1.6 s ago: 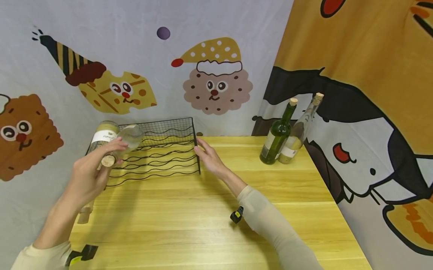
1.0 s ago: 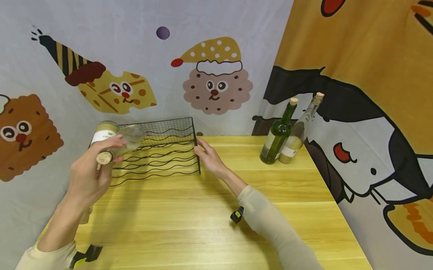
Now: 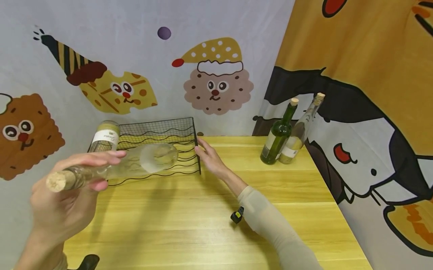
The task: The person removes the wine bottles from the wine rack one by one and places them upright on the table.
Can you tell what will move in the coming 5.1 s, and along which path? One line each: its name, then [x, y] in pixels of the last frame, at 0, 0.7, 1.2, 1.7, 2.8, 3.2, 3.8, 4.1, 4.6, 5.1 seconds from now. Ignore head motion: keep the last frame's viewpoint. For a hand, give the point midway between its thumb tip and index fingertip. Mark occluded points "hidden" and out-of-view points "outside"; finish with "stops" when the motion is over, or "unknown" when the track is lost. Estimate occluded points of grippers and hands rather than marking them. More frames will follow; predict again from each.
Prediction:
clear glass wine bottle with cork: [135, 163] [155, 182] [162, 188] [165, 189] stops
left hand: [105, 169] [140, 167] [154, 166] [160, 165] [162, 167] [162, 167] [163, 167] [163, 166] [156, 163] [133, 151]

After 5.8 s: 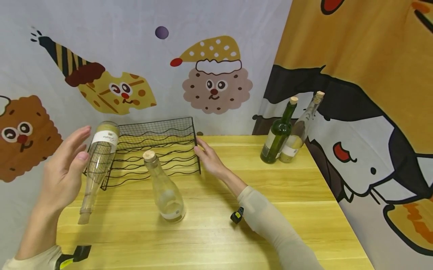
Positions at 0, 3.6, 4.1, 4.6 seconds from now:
left hand: [87, 140] [86, 157] stops
right hand: [197, 141] [187, 147] [160, 166] [152, 170]

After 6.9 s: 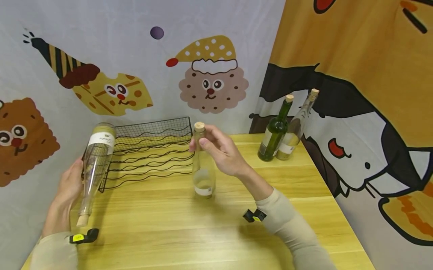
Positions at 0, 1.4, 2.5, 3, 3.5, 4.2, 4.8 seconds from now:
clear glass wine bottle with cork: [203, 167] [250, 137] [255, 132] stops
right hand: [197, 136] [259, 101] [265, 98] [266, 99] [269, 98] [272, 96] [238, 106]

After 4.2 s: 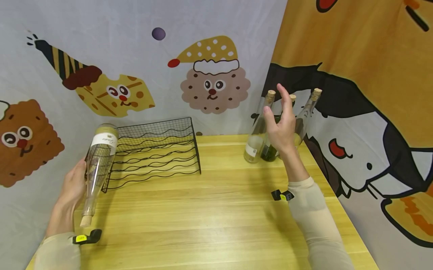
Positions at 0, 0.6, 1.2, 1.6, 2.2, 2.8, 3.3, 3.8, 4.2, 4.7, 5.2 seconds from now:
right hand: [274, 96] [240, 107] [203, 126] [197, 131] [196, 136] [195, 139] stops

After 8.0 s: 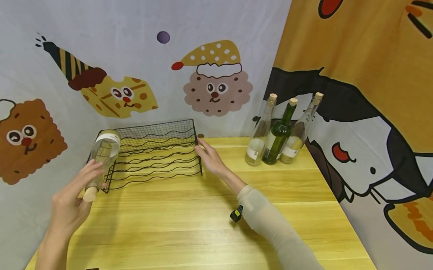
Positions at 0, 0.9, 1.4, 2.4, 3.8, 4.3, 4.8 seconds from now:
clear glass wine bottle with white label and cork: [102, 157] [101, 147] [98, 147] [108, 165] [178, 187] [181, 189] [182, 189]
left hand: [101, 178] [92, 148] [90, 142] [88, 150] [174, 164] [179, 166] [181, 167]

